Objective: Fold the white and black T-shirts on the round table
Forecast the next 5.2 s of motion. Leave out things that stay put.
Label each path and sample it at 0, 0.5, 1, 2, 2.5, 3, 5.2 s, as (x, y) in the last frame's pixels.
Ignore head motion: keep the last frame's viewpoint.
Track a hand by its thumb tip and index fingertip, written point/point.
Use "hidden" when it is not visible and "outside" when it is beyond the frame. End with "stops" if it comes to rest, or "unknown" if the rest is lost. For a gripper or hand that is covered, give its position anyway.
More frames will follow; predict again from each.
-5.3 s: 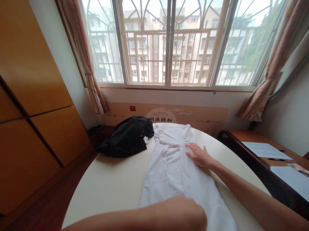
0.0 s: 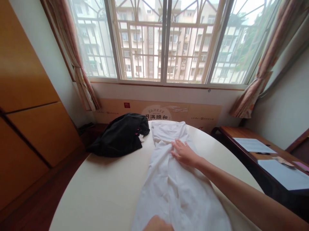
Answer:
right hand: (172, 153)/(171, 143) (171, 148)/(169, 151) (177, 152)/(168, 153) unknown

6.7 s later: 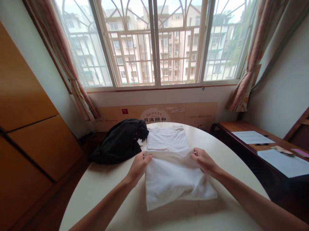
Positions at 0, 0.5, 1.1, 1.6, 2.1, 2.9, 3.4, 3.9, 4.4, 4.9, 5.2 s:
white T-shirt: (174, 167) (176, 174) (179, 169) (174, 156) (175, 159) (178, 161) (175, 161) (177, 161) (179, 162) (183, 154) (192, 148)
left hand: (154, 158)/(154, 159) (159, 171)/(155, 175) (157, 145)/(155, 146) (158, 126)/(156, 129) unknown
right hand: (190, 155)/(194, 158) (197, 159)/(197, 162) (195, 143)/(196, 146) (183, 128)/(183, 130) (183, 129)/(184, 128) (210, 174)/(204, 162) (173, 156)/(174, 147) (186, 150)/(186, 143) (182, 137)/(183, 140) (188, 132)/(189, 132) (196, 130)/(195, 130)

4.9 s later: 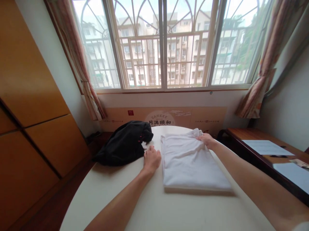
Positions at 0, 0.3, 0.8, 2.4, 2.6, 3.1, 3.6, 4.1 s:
white T-shirt: (189, 160) (200, 154) (203, 152) stops
black T-shirt with pink lettering: (125, 144) (125, 144) (125, 144) (126, 143) (135, 141) (151, 156) (167, 166) (162, 167)
left hand: (156, 150)/(154, 147) (158, 151)/(155, 149) (159, 153)/(156, 150) (132, 128)/(133, 129) (143, 119)/(145, 123) (155, 119)/(151, 130) (150, 130)/(148, 136) (142, 134)/(142, 134)
right hand: (195, 136)/(195, 137) (204, 135)/(203, 135) (187, 137)/(189, 133) (181, 153)/(182, 146) (181, 153)/(182, 145) (175, 151)/(175, 154) unknown

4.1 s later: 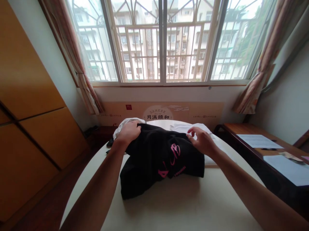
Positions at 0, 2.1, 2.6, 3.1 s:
black T-shirt with pink lettering: (159, 157) (178, 157) (182, 153) (179, 153)
left hand: (140, 127)/(140, 127) (153, 157)/(144, 155) (147, 146)/(146, 146) (137, 137)/(133, 138)
right hand: (187, 137)/(187, 135) (187, 119)/(190, 120) (197, 124)/(199, 125) (199, 124)/(201, 120)

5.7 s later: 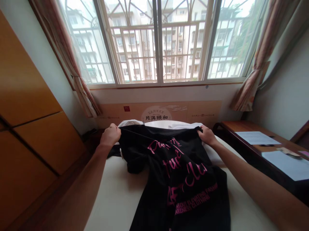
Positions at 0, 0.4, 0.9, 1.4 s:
black T-shirt with pink lettering: (175, 173) (168, 167) (170, 172) (171, 170)
left hand: (118, 130)/(119, 130) (118, 114)/(116, 113) (141, 127)/(139, 129) (140, 124)/(139, 120)
right hand: (198, 130)/(198, 129) (206, 125)/(204, 122) (199, 128)/(201, 126) (175, 126)/(176, 124)

